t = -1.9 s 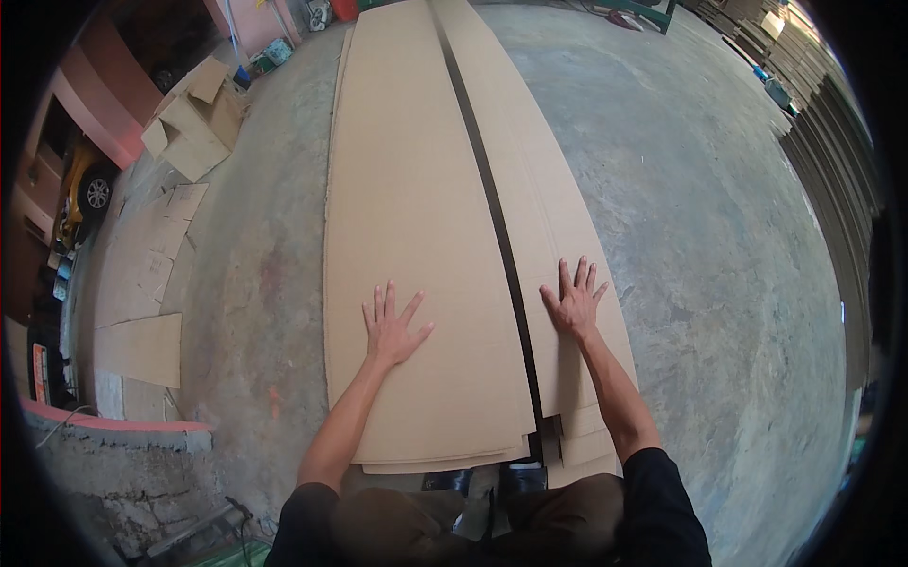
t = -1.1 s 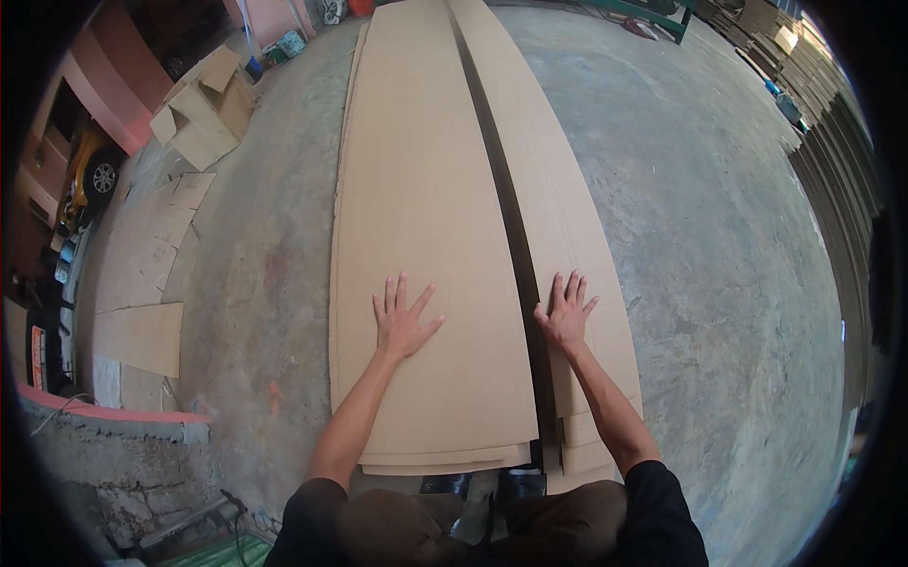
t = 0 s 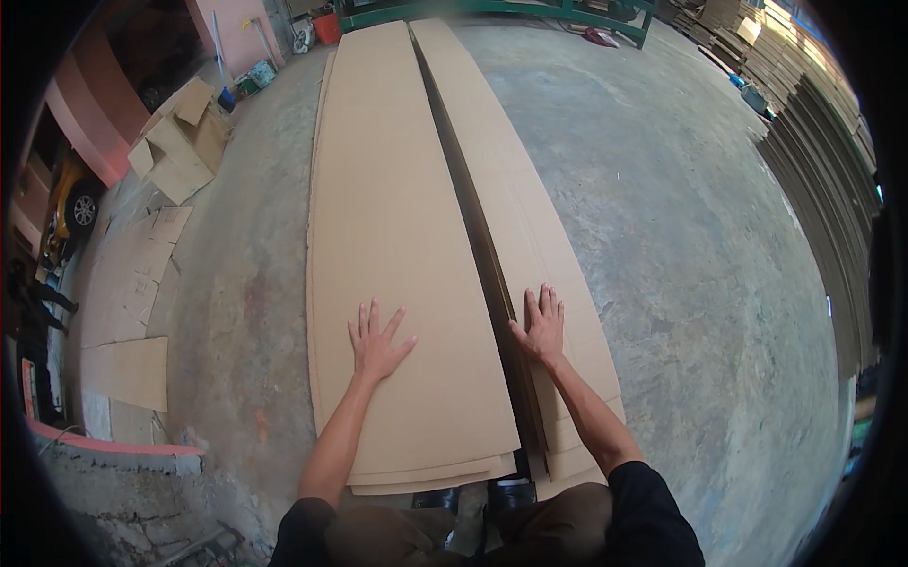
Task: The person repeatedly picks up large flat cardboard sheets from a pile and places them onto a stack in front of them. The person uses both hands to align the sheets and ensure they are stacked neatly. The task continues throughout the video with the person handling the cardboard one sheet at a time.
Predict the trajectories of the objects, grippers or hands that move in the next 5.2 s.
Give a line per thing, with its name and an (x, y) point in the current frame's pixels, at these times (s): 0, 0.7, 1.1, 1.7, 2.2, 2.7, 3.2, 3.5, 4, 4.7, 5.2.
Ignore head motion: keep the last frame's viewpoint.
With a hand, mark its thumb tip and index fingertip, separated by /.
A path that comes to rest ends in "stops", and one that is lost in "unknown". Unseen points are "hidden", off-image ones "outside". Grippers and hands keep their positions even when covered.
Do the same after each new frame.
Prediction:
wide cardboard sheet: hidden outside (374, 144) (379, 194) (385, 241) (386, 235) (386, 235) (386, 235) (386, 235) hidden hidden
narrow cardboard strip: hidden outside (483, 141) (517, 235) (528, 233) (526, 227) (526, 227) (526, 227) (526, 227) hidden hidden
wide cardboard sheet: hidden hidden hidden hidden hidden hidden hidden hidden (357, 19) (397, 241) (395, 234)
narrow cardboard strip: hidden hidden hidden hidden hidden hidden hidden hidden (444, 15) (526, 231) (528, 231)
right hand: (511, 324)/(531, 289) (511, 324)/(531, 290) (513, 280)/(539, 249) (514, 315)/(534, 284) (531, 316)/(545, 289) (533, 323)/(549, 298) (533, 323)/(553, 297) (534, 323)/(553, 298) (540, 312)/(558, 291) (509, 319)/(534, 283) (523, 344)/(545, 299)

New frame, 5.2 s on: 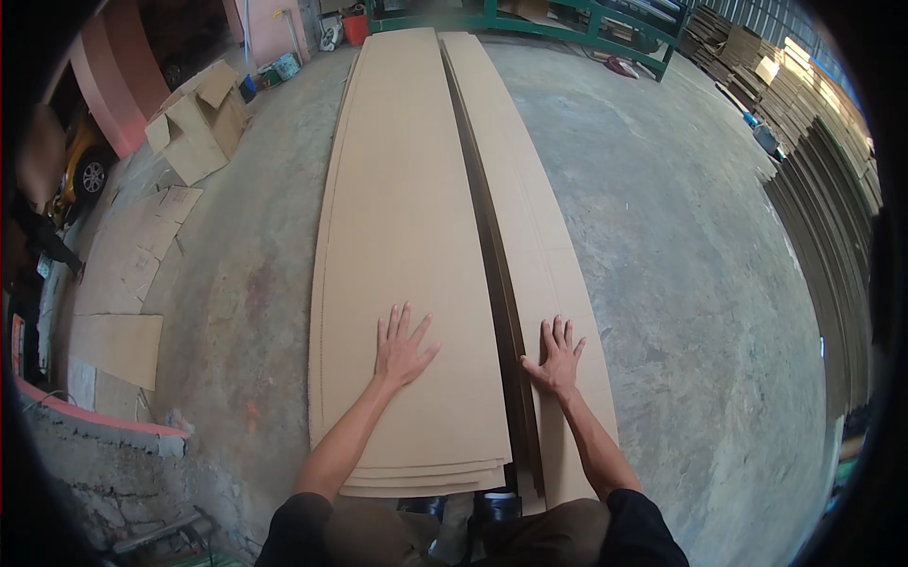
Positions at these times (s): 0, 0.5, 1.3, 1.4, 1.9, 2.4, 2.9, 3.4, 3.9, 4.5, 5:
wide cardboard sheet: hidden hidden hidden hidden hidden hidden (404, 48) (400, 235) stops
narrow cardboard strip: hidden hidden hidden hidden hidden hidden (482, 52) (512, 143) (537, 247) stops
left hand: (437, 347)/(429, 314) (482, 478)/(510, 444) (490, 471)/(520, 436) (489, 471)/(520, 436) (489, 471)/(520, 436) (488, 472)/(522, 435) (483, 457)/(509, 426) (446, 377)/(441, 342) (453, 391)/(448, 357) (461, 380)/(457, 346) (458, 395)/(455, 361)
right hand: (522, 361)/(548, 320) (521, 357)/(548, 318) (521, 356)/(548, 317) (521, 356)/(549, 318) (521, 357)/(550, 318) (520, 356)/(550, 318) (526, 341)/(555, 313) unknown

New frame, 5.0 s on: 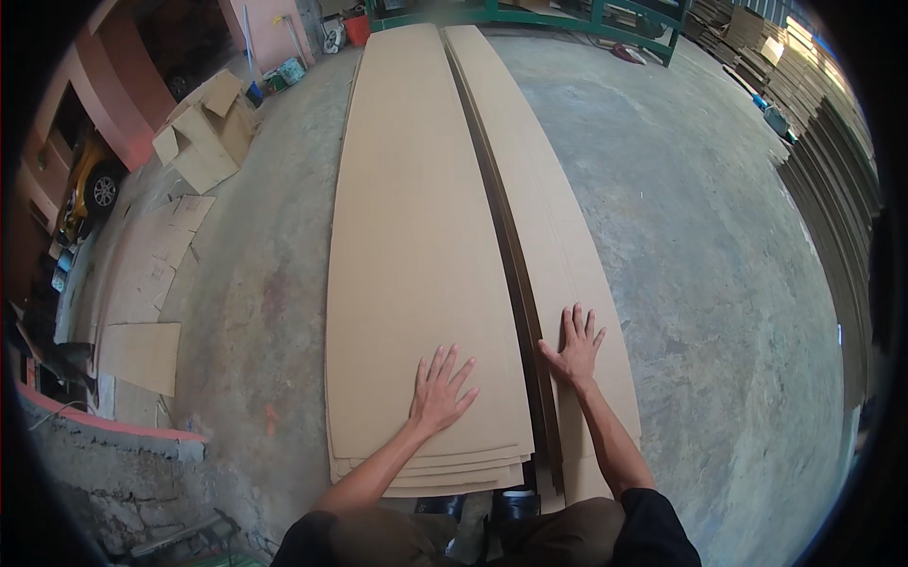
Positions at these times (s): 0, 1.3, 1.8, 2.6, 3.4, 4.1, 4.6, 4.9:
wide cardboard sheet: hidden hidden hidden hidden outside (410, 212) (416, 229) (415, 229)
narrow cardboard strip: hidden hidden hidden hidden outside (530, 195) (542, 216) (553, 233)
left hand: (475, 392)/(472, 359) (451, 368)/(444, 335) (455, 353)/(448, 319) (454, 353)/(446, 321) (453, 353)/(444, 324) (434, 343)/(425, 315) (389, 329)/(368, 306) (343, 364)/(319, 342)
right hand: (539, 346)/(569, 308) (539, 327)/(567, 295) (541, 347)/(568, 306) (540, 339)/(567, 301) (537, 338)/(563, 303) (544, 315)/(576, 284) (516, 353)/(536, 317) (477, 375)/(504, 337)

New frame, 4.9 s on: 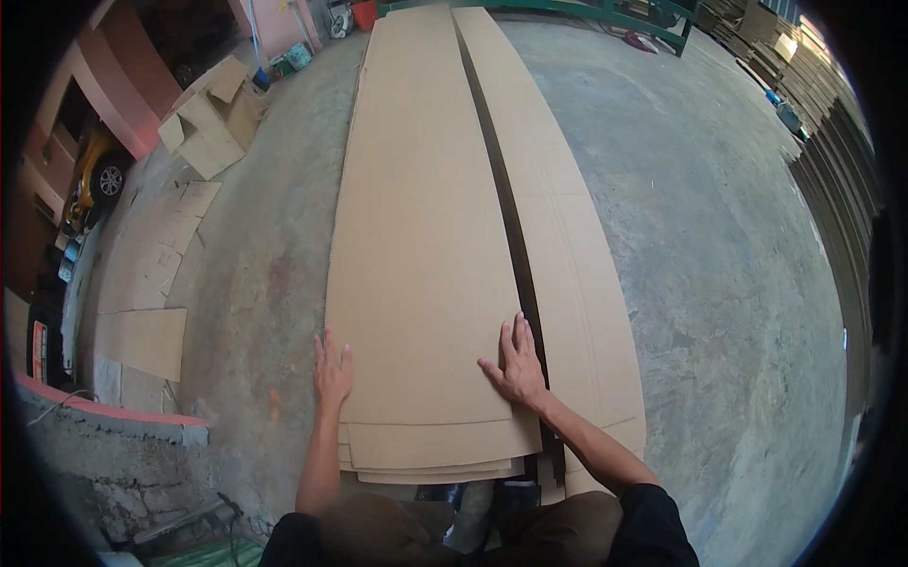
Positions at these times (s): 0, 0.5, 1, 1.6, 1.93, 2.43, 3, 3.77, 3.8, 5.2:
wide cardboard sheet: hidden hidden hidden (414, 47) (417, 154) (415, 215) (421, 220) (416, 222) (416, 222) hidden
narrow cardboard strip: hidden hidden hidden (492, 43) (530, 155) (549, 212) (559, 216) (558, 217) (558, 217) hidden
left hand: (346, 348)/(323, 326) (348, 357)/(323, 334) (344, 358)/(335, 348) (347, 360)/(310, 338) (386, 311)/(367, 274) (426, 334)/(409, 302) (431, 347)/(414, 315) unknown
right hand: (481, 362)/(509, 323) (486, 364)/(507, 320) (484, 360)/(523, 333) (490, 352)/(523, 315) (524, 262)/(558, 233) (529, 289)/(560, 259) (549, 309)/(576, 280) (550, 309)/(576, 280) (550, 309)/(577, 280) (553, 284)/(578, 261)

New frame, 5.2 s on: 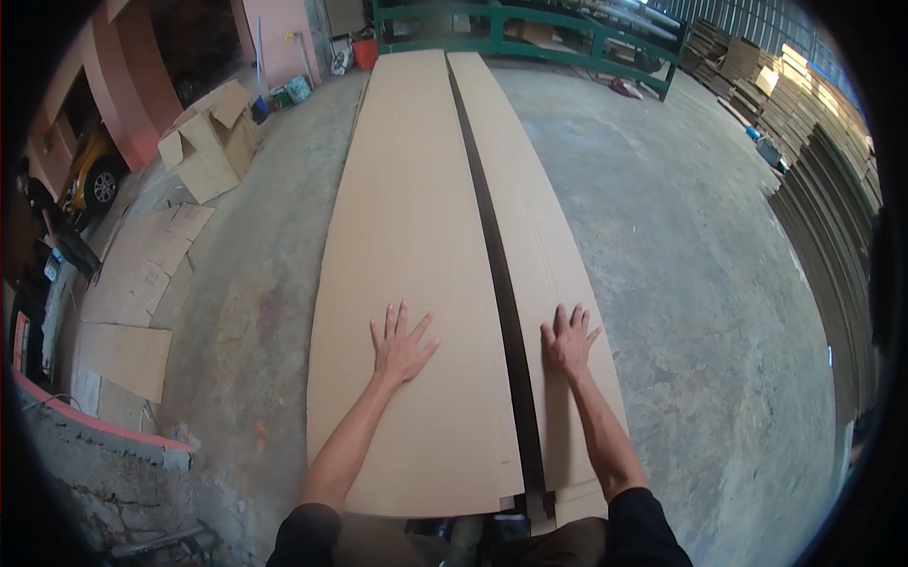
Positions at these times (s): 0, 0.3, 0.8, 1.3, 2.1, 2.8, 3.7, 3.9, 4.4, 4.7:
wide cardboard sheet: hidden hidden hidden hidden (402, 146) (404, 274) (400, 272) (401, 271) hidden hidden
narrow cardboard strip: hidden hidden hidden hidden (501, 150) (553, 262) (547, 269) (553, 271) hidden hidden
wide cardboard sheet: hidden hidden hidden hidden hidden hidden hidden hidden (408, 202) (409, 258)
narrow cardboard strip: hidden hidden hidden hidden hidden hidden hidden hidden (523, 208) (533, 251)
right hand: (539, 329)/(563, 307) (514, 362)/(538, 326) (524, 361)/(541, 325) unknown

